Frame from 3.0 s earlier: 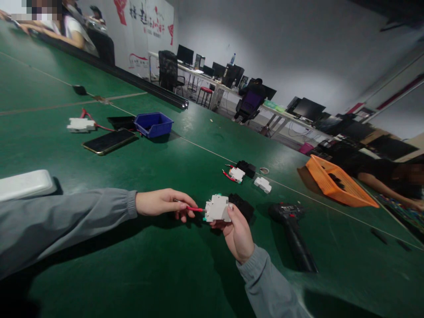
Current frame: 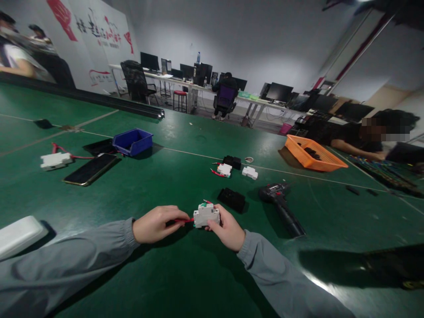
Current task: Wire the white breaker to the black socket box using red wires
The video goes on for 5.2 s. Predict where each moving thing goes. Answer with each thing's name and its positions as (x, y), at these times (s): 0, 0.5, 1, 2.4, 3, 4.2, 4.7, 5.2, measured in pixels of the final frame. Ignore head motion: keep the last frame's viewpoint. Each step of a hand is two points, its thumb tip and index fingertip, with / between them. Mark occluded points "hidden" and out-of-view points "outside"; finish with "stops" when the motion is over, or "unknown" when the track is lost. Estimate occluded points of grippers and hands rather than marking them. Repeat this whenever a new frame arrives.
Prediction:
right hand: (207, 220)/(204, 210) (207, 220)/(204, 210) (206, 222)/(204, 210) (206, 221)/(204, 211) (206, 222)/(204, 212) (204, 226)/(205, 223) (202, 228)/(203, 221) (195, 224)/(200, 215)

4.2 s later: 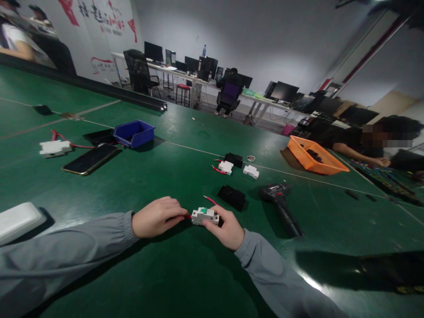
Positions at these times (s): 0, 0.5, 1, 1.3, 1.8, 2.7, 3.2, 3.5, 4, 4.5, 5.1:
white circuit breaker with green switch: (205, 216) (203, 217) (198, 214) (199, 215) (196, 209) (187, 188) (189, 189) (190, 190) (192, 191) (192, 196) (193, 203)
black cordless drill: (280, 201) (280, 201) (280, 201) (280, 201) (281, 203) (247, 236) (229, 264) (228, 262) (232, 265) (262, 233) (278, 215)
left hand: (182, 218)/(189, 216) (183, 215)/(190, 213) (185, 217)/(189, 209) (185, 216)/(189, 210) (182, 207)/(188, 204) (174, 188)/(178, 185) (176, 189)/(179, 187) (177, 191)/(180, 188) (177, 193)/(180, 189) (179, 197)/(181, 194) (180, 204)/(182, 200)
right hand: (204, 222)/(205, 219) (201, 224)/(202, 217) (195, 220)/(200, 211) (225, 210)/(228, 196) (274, 208)/(286, 210) (242, 227)/(229, 220) (212, 258)/(203, 256) (212, 258)/(203, 256) (217, 263)/(206, 258) unknown

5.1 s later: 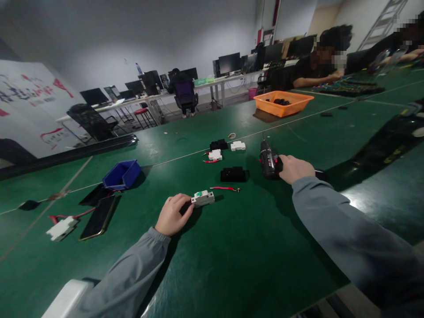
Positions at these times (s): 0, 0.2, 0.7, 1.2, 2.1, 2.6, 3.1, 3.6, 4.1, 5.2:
short red wire with ring terminal: (223, 188) (223, 188) (223, 188) (230, 189) (232, 196) (231, 198) (229, 206) (229, 203) (229, 205) (229, 202)
right hand: (282, 169)/(281, 162) (279, 169)/(279, 163) (267, 172)/(262, 163) (243, 187)/(243, 189) (242, 188)/(245, 193) (241, 190)/(245, 196) (237, 208)/(247, 207) (237, 201)/(247, 201) (235, 208)/(245, 207) (236, 203)/(232, 202)

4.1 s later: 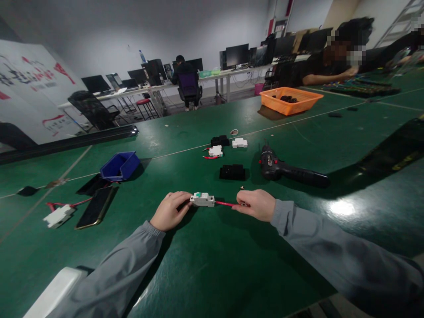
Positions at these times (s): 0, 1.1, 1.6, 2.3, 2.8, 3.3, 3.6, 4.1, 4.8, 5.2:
right hand: (232, 207)/(242, 207) (233, 202)/(230, 200) (232, 202)/(229, 200) (232, 205)/(229, 200) (233, 203)/(232, 202) (234, 202)/(234, 201) (234, 202)/(233, 201) (232, 201)/(230, 201) stops

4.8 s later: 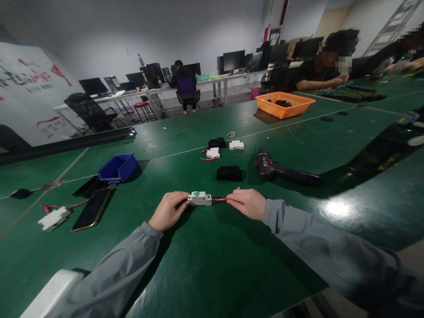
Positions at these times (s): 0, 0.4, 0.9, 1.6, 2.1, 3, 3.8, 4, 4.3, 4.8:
white circuit breaker with green switch: (199, 199) (200, 199) (199, 199) (200, 200) (200, 200) (200, 199) (200, 199) (200, 198) (199, 199) (188, 201)
black cordless drill: (278, 170) (278, 170) (278, 170) (278, 170) (278, 170) (278, 170) (278, 170) (278, 170) (278, 170) (266, 175)
left hand: (190, 202)/(193, 198) (190, 202)/(193, 198) (189, 202)/(192, 199) (189, 202)/(192, 199) (190, 202)/(192, 199) (189, 202)/(192, 198) (189, 202)/(192, 199) (190, 203)/(192, 199) (189, 205)/(190, 201) (178, 209)/(179, 205)
right hand: (229, 200)/(226, 200) (229, 200)/(226, 200) (229, 203)/(228, 203) (229, 205)/(228, 205) (228, 207)/(228, 208) (229, 205)/(228, 204) (229, 201)/(229, 200) (232, 197)/(232, 194) (263, 165)/(265, 162) (270, 176)/(275, 168)

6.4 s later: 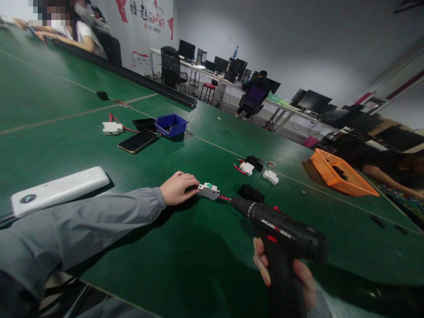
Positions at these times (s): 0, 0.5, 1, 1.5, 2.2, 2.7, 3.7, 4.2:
white circuit breaker with green switch: (209, 191) (209, 191) (210, 189) (216, 197) hidden hidden hidden hidden
black cordless drill: (282, 250) (285, 252) (345, 249) (339, 234) (293, 219) (294, 222) (303, 228) (303, 228)
left hand: (199, 190)/(200, 188) (199, 191)/(200, 188) (199, 192)/(202, 184) (213, 198)/(225, 190) (217, 200)/(218, 199) stops
right hand: (296, 261)/(259, 247) (294, 264)/(259, 249) (310, 235)/(290, 219) (321, 227)/(323, 216) (294, 227)/(296, 219) (290, 225)/(294, 217) (262, 216)/(261, 207) (259, 212)/(262, 203)

